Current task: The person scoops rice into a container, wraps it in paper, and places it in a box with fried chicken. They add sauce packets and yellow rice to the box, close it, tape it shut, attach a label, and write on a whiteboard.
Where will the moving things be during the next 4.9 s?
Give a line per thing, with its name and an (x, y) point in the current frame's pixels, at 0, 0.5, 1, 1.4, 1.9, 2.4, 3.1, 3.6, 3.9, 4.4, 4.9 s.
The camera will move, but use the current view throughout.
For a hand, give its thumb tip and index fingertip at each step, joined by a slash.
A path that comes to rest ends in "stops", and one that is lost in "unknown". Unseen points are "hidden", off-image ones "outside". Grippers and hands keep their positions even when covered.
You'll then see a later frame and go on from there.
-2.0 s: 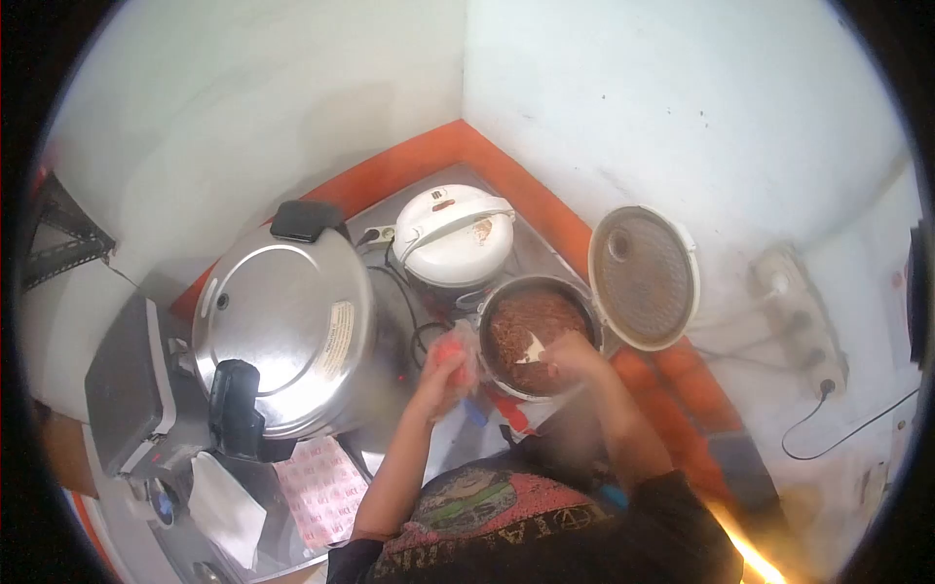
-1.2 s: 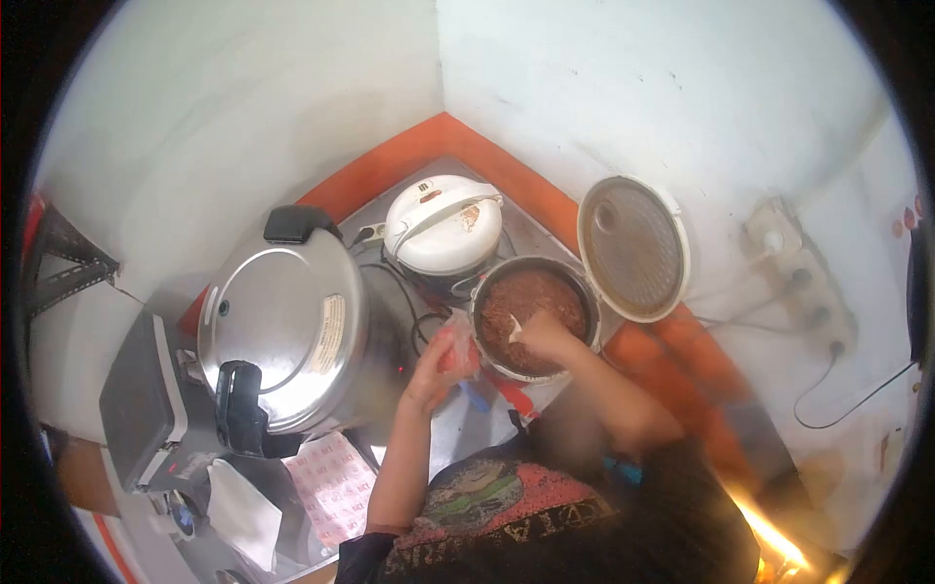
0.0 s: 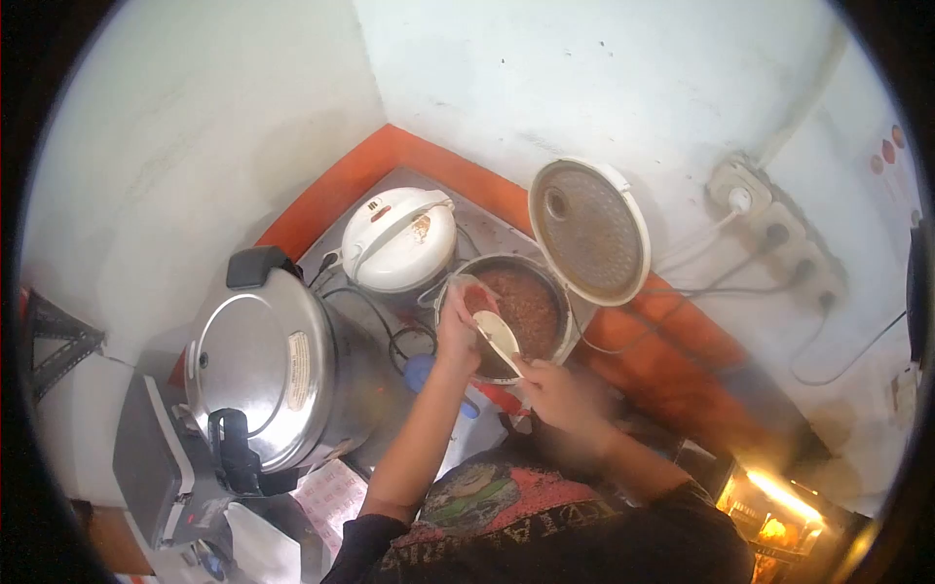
pink rice mold cup: (472, 301) (425, 304) (407, 326) (412, 328) (453, 306) (482, 312) (484, 312) (436, 349) (383, 463) (354, 526) (327, 524)
white rice paddle: (500, 337) (502, 300) (490, 305) (483, 315) (519, 317) (500, 336) (506, 321) (687, 253) (531, 301) (502, 316) hidden
white rice cooker lid: (589, 232) (589, 232) (589, 232) (589, 232) (589, 232) (589, 232) (589, 232) (589, 232) (508, 279) (494, 320) (488, 328)
left hand: (464, 287)/(484, 290) (432, 320)/(414, 280) (416, 343)/(393, 305) (414, 330)/(408, 309) (451, 301)/(449, 294) (464, 300)/(484, 294) (456, 307)/(483, 291) (408, 343)/(429, 325) (362, 455)/(375, 440) (338, 526)/(341, 512) (332, 521)/(316, 516)
right hand: (524, 381)/(514, 358) (517, 311)/(523, 307) (498, 314)/(496, 324) (489, 325)/(492, 335) (526, 343)/(522, 343) (513, 379)/(506, 362) (523, 366)/(521, 344) (651, 259)/(662, 232) (534, 344)/(543, 302) (519, 342)/(497, 313) (561, 329)/(561, 311)

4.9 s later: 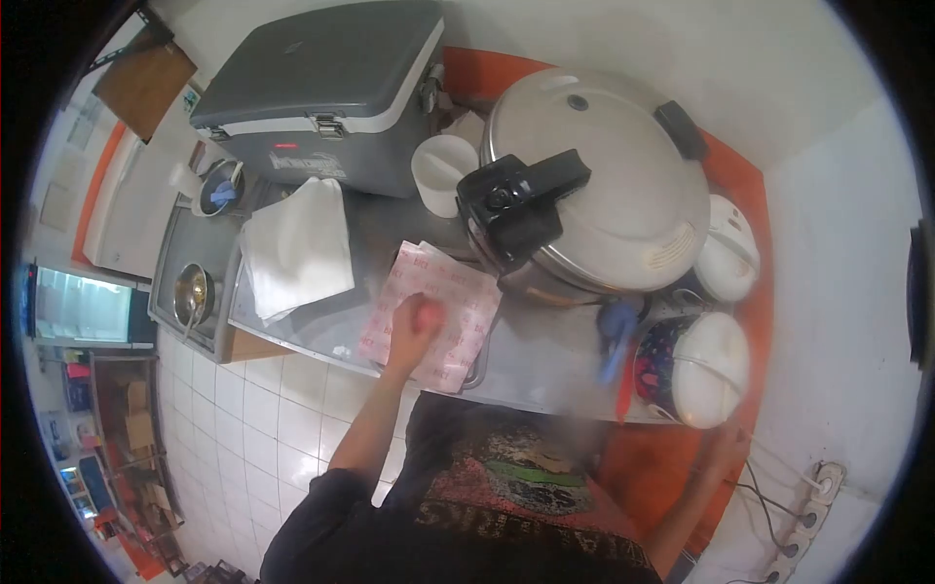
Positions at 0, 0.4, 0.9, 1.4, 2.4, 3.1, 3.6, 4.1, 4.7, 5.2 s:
pink rice mold cup: (425, 315) hidden hidden hidden hidden hidden hidden (535, 336) stops
left hand: (438, 321)/(422, 297) (418, 357)/(399, 300) (386, 346)/(362, 297) (369, 324)/(343, 287) (367, 312)/(350, 290) (370, 306)/(360, 295) (407, 323)/(407, 317) (379, 295)/(383, 282) (385, 348)/(380, 337) (408, 323)/(415, 306)
right hand: (728, 422)/(734, 413) (453, 330)/(450, 304) unknown

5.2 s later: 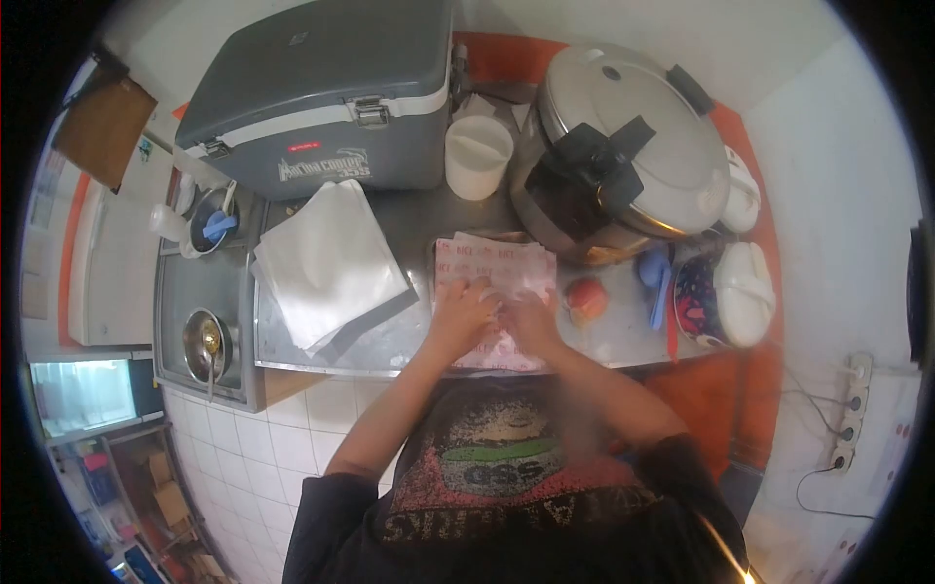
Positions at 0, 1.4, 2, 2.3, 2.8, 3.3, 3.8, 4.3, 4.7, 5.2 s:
pink printed rice wrapper: (494, 301) (491, 301) (483, 305) (484, 299) (499, 304) (549, 316) (607, 315) (581, 311) (376, 447) (338, 561)
stack of white paper sheets: (330, 264) (330, 264) (330, 264) (330, 264) (329, 265) (323, 255) (488, 299) (491, 312) stops
left hand: (493, 307)/(499, 287) (460, 306)/(465, 299) (471, 321)/(469, 309) (465, 321)/(467, 301) (335, 328)/(349, 324) (303, 283)/(288, 269) (427, 344)/(423, 335) (438, 397)/(428, 402) (385, 499)/(368, 485) outside/(352, 577)
right hand: (502, 322)/(504, 311) (523, 303)/(522, 288) (487, 298)/(509, 287) (470, 308)/(494, 284) (476, 327)/(485, 298) (532, 329)/(539, 309) (594, 321)/(603, 303) (574, 324)/(570, 296) (367, 463)/(352, 440) (342, 580)/(332, 572)

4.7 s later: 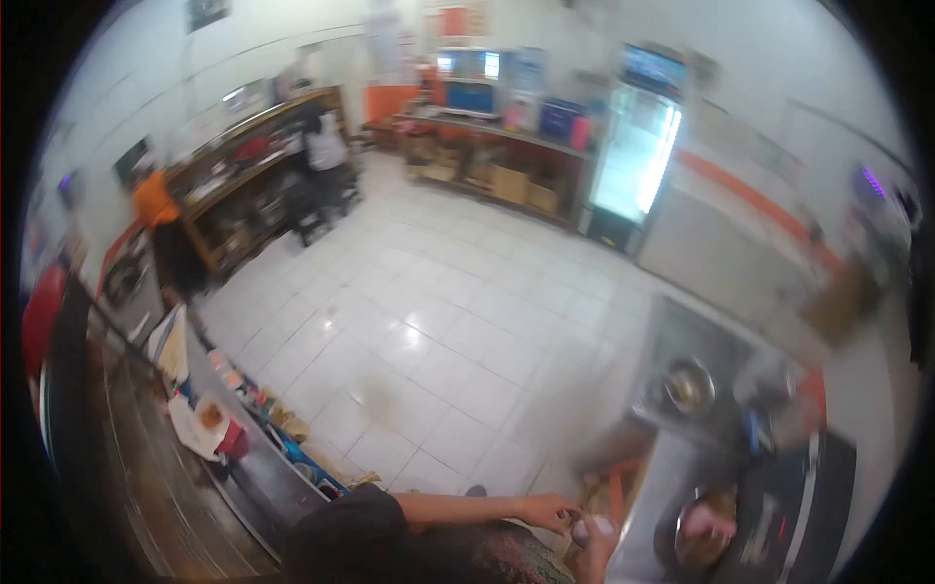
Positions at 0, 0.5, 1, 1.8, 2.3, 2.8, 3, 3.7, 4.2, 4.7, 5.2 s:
pink printed rice wrapper: (592, 530) (474, 395) (361, 313) hidden hidden (226, 425) (223, 412) (197, 324) (177, 273) (159, 277) (138, 292)
paper takeout box: (209, 426) (209, 426) (209, 426) (209, 426) (208, 428) (210, 408) (208, 392) (189, 295) (170, 250) (151, 255) (131, 269)
fried chicken piece: (210, 416) (210, 416) (210, 416) hidden hidden (215, 407) (215, 396) (200, 316) (186, 268) (163, 275) (141, 294)
sliding glass warmer door: hidden (128, 407) (128, 407) (122, 406) (135, 405) (142, 421) (142, 421) hidden hidden hidden hidden
left hand: (565, 529)/(576, 515) (459, 401)/(459, 403) (272, 391)/(273, 393) (161, 394)/(141, 398) (155, 369)/(135, 364) (230, 429)/(238, 432) (227, 415)/(231, 415) (200, 320)/(191, 329) (173, 272)/(173, 277) (158, 281)/(160, 286) (141, 300)/(142, 304)
right hand: (589, 521)/(608, 515) (462, 391)/(467, 379) (345, 311)/(350, 304) (197, 416)/(193, 418) (202, 398)/(210, 400) (213, 386)/(210, 395) (218, 375)/(212, 387) (209, 301)/(204, 312) (193, 257)/(191, 264) (200, 224)/(203, 228) (150, 257)/(151, 261)

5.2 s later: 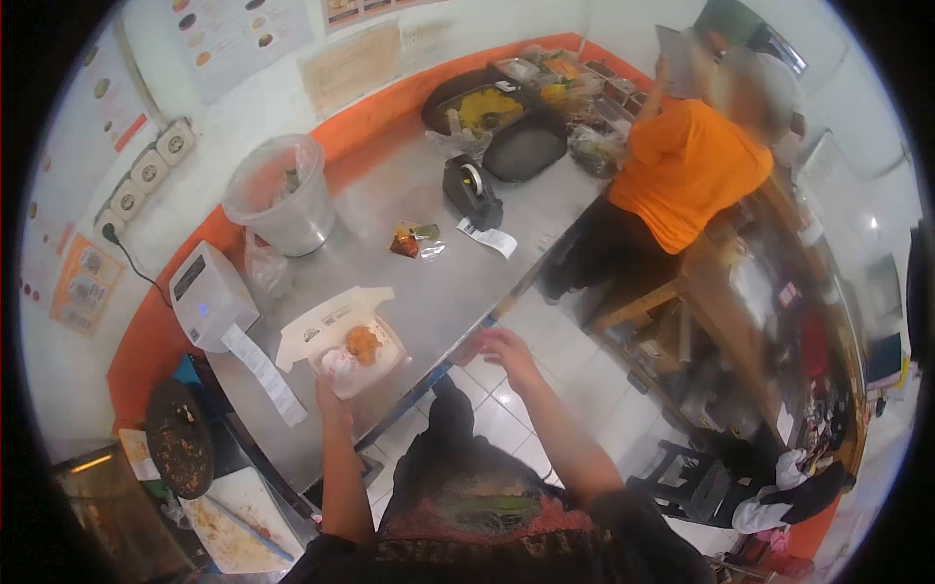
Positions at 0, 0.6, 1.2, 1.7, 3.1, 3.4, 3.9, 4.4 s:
pink printed rice wrapper: (337, 362) (403, 290) stops
paper takeout box: (351, 347) (366, 330) (409, 280) stops
fried chicken piece: (362, 345) (428, 273) stops
small sauce packets: (415, 241) (407, 243) (408, 246) (444, 216) (420, 303) (416, 300) (426, 293) (431, 301)
left hand: (329, 375)/(337, 362) (329, 353)/(329, 346) (363, 295)/(362, 299) (369, 301)/(370, 302) (380, 310)/(377, 299) (388, 291)/(386, 284) (411, 291)/(409, 288) (418, 301)/(411, 296)
right hand: (487, 336)/(483, 333) (412, 229)/(412, 213) (411, 245)/(415, 236) (450, 211)/(454, 212) (430, 262)/(429, 276) (432, 267)/(435, 290) (477, 256)/(472, 267) (513, 224)/(508, 230)

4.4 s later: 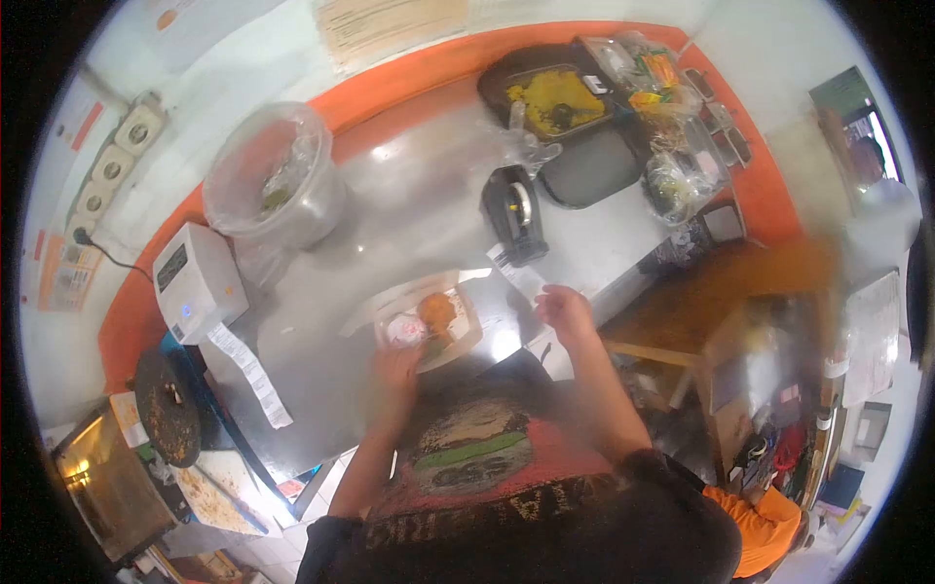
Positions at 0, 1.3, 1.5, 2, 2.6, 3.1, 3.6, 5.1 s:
black mesh food cover: (548, 92) (585, 79) (583, 27) (574, 10) stops
scoop of yellow rice: hidden hidden hidden hidden hidden hidden (569, 104) (441, 315)
left hand: (421, 359)/(414, 353) (649, 98)/(643, 96) (642, 20)/(638, 23) (605, 9)/(603, 23) (582, 141)/(547, 138) (576, 138)/(550, 127) (575, 142)/(539, 132) (376, 384)/(376, 372)
right hand: (553, 288)/(544, 288) (596, 124)/(591, 118) (581, 111)/(580, 108) (553, 93)/(548, 91) (553, 116)/(551, 118) (557, 125)/(556, 127) (568, 106)/(570, 110) (473, 310)/(473, 314)

